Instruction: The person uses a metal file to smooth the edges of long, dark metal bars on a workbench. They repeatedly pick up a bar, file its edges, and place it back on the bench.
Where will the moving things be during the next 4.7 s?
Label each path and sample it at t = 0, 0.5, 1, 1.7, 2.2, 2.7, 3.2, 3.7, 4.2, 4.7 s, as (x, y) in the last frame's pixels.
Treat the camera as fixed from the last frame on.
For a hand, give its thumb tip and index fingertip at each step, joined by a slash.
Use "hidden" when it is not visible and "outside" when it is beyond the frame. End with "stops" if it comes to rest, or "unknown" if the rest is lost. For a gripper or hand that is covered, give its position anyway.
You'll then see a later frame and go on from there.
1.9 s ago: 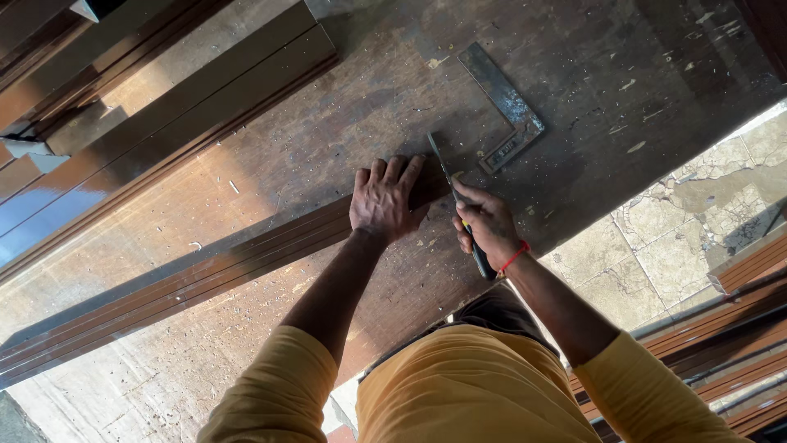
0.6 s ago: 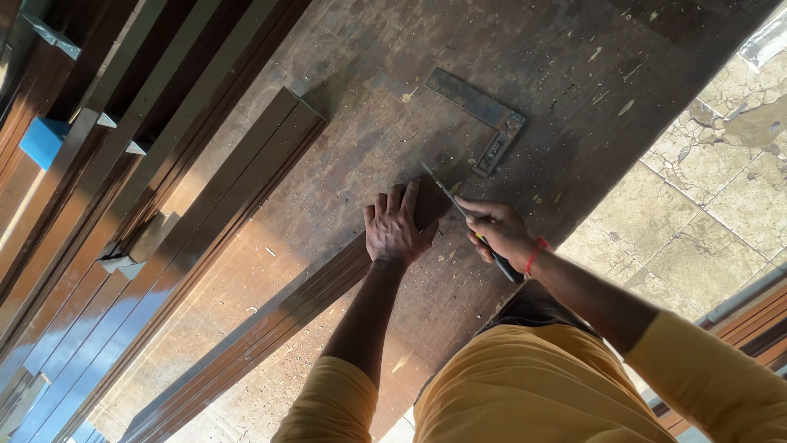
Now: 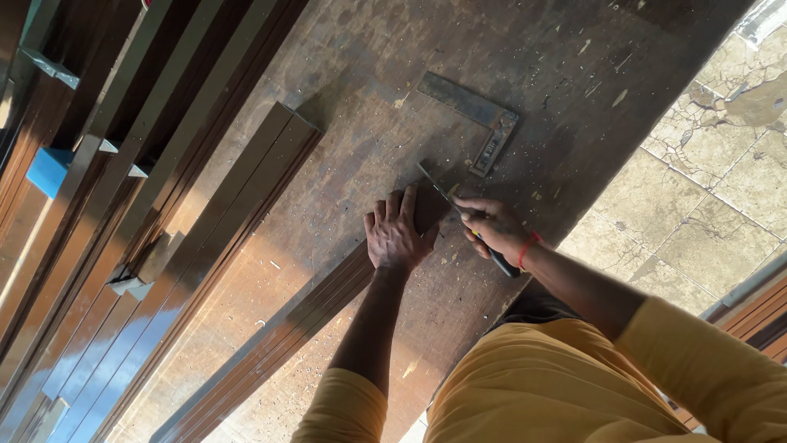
metal file with black and yellow handle: (465, 218) (468, 222) (472, 217) (448, 206) (439, 196) (442, 199) (447, 197) (453, 220) (448, 210) (421, 208)
long dark brown metal bar: (293, 322) (292, 325) (279, 320) (264, 333) (265, 329) (264, 325) (262, 316) (275, 325) (270, 333) (265, 324)
left hand: (436, 233)/(409, 186) (439, 227)/(411, 184) (425, 210)/(404, 181) (408, 208)/(386, 191) (406, 207)/(386, 192) (407, 206)/(386, 189) (407, 207)/(384, 191) (424, 234)/(388, 193) (427, 229)/(388, 195) (416, 217)/(413, 205)
right hand: (471, 222)/(457, 203) (471, 221)/(458, 198) (473, 217)/(462, 192) (451, 203)/(437, 184) (441, 193)/(429, 175) (443, 193)/(429, 176) (447, 193)/(438, 168) (455, 219)/(441, 194) (458, 211)/(447, 186) (424, 228)/(416, 198)

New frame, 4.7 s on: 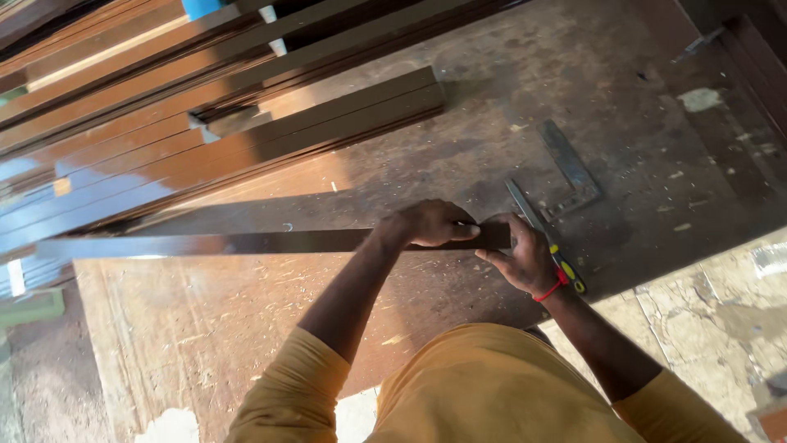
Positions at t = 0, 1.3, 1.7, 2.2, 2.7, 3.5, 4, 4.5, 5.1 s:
long dark brown metal bar: (277, 242) (229, 229) (229, 229) (229, 229) (229, 229) (229, 229) (218, 250) (202, 289) (180, 298)
shorter dark brown metal bar: hidden outside outside (443, 97) (430, 229) (333, 363) (311, 367) (299, 364) (291, 366)
left hand: (480, 237)/(475, 229) (370, 248)/(359, 232) (382, 243)/(375, 232) (440, 270)/(436, 247) (496, 253)/(491, 247) (368, 342)/(369, 351) (360, 350)/(355, 364) (349, 344)/(346, 349) (344, 345)/(340, 348)
right hand: (476, 251)/(485, 224) (612, 69)/outside (601, 86)/(620, 3) (547, 254)/(506, 231) (662, 322)/(582, 332) (495, 249)/(490, 233) (358, 202)/(349, 182) (358, 228)/(343, 203) (344, 252)/(311, 234)

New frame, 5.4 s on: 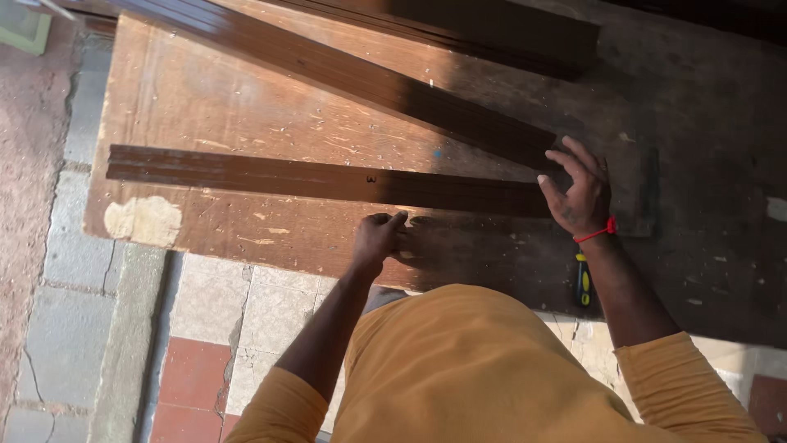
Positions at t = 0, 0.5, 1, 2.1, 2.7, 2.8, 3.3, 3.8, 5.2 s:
metal file with black and yellow handle: (582, 261) (605, 240) (622, 259) (590, 236) (588, 255) (589, 255) (592, 245) (601, 258) (605, 278)
long dark brown metal bar: (332, 71) (525, 94) stops
shorter dark brown metal bar: (338, 182) (365, 181) (405, 189) (421, 173) (417, 165) (416, 170) (414, 165) (409, 163) (420, 140)
left hand: (404, 216)/(401, 232) (511, 221)/(517, 164) (542, 244)/(562, 194) (550, 248)/(564, 208) (550, 252)/(544, 219) (548, 249)/(543, 219) (548, 250)/(544, 218) (551, 248)/(541, 218) (555, 234)/(563, 190)
right hand: (543, 181)/(552, 157) (584, 263)/(600, 256) (595, 278)/(593, 258) (570, 255)/(572, 237) (571, 272)/(576, 249) (570, 273)/(577, 251) (574, 258)/(575, 240) (579, 278)/(591, 254) (588, 302)/(599, 278)

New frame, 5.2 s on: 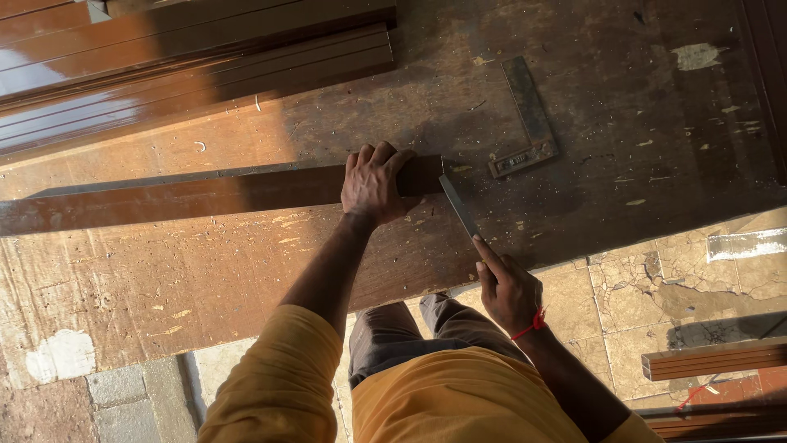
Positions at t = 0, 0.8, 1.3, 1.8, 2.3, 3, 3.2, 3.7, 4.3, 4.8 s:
metal file with black and yellow handle: (475, 235) (433, 167) (362, 268) (290, 255) (271, 241) (331, 328) (314, 229) (331, 291) (324, 235) (424, 306)
shorter dark brown metal bar: (215, 196) (209, 211) (143, 255) (140, 270) (139, 265) (153, 261) (152, 257) (154, 256) (149, 261) (136, 267)
left hand: (421, 202)/(408, 152) (392, 226)/(371, 213) (231, 271)/(255, 225) (204, 281)/(241, 244) (210, 284)/(246, 241) (207, 285)/(251, 228) (224, 272)/(257, 226) (228, 263)/(260, 240) (222, 275)/(272, 225) (203, 290)/(252, 223)
right hand: (478, 261)/(477, 234) (423, 218)/(442, 152) (395, 299)/(371, 269) (329, 275)/(299, 250) (316, 273)/(288, 242) (354, 342)/(321, 314) (352, 259)/(330, 230) (370, 314)/(339, 297) (371, 277)/(348, 243) (475, 341)/(452, 316)

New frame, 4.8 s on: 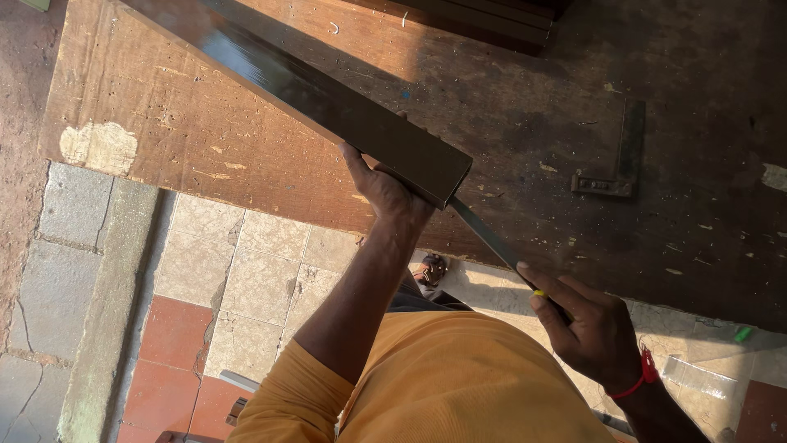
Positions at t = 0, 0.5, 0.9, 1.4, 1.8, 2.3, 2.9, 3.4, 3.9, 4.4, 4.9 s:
metal file with black and yellow handle: (508, 258) (468, 240) (464, 232) (455, 213) (443, 209) (484, 242) (447, 213) (466, 190) (458, 196) (484, 201) (507, 222)
shorter dark brown metal bar: (301, 92) (296, 91) (292, 86) (304, 84) (294, 81) (291, 81) (269, 72) (281, 76) (277, 81) (279, 78) (264, 55)
left hand: (337, 145)/(404, 117) (332, 143)/(396, 128) (322, 138)/(386, 123) (333, 134)/(398, 121) (322, 128)/(388, 113) (323, 114)/(375, 99) (327, 119)/(379, 103) (331, 118)/(374, 111) (319, 117)/(371, 112) (310, 120)/(368, 108) (319, 110)/(377, 90)
right hand: (542, 307)/(535, 275) (493, 255)/(473, 226) (501, 267)/(481, 234) (489, 250)/(467, 215) (477, 244)/(460, 207) (515, 283)/(496, 238) (487, 253)/(467, 218) (492, 228)/(480, 197) (490, 227)/(477, 196) (502, 230)/(488, 196) (541, 282)/(536, 241)

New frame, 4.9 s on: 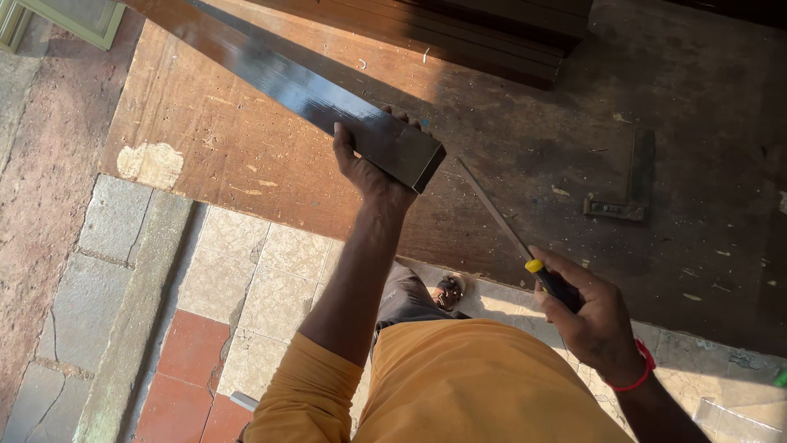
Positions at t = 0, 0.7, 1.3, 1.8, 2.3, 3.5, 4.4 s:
metal file with black and yellow handle: (514, 237) (509, 233) (498, 247) (601, 170) (598, 200) (610, 177) (587, 194)
shorter dark brown metal bar: (289, 81) (289, 77) (282, 70) (400, 75) (397, 89) (393, 105) (385, 80)
left hand: (336, 130)/(390, 112) (342, 121)/(397, 102) (343, 117)/(395, 96) (537, 124)/(554, 108) (545, 118)/(559, 101) (545, 140)/(559, 123) (509, 134)/(521, 141)
right hand: (549, 298)/(543, 257) (537, 294)/(533, 251) (534, 301)/(522, 264) (555, 235)/(596, 192) (555, 246)/(605, 202) (565, 243)/(603, 195) (563, 250)/(588, 208)

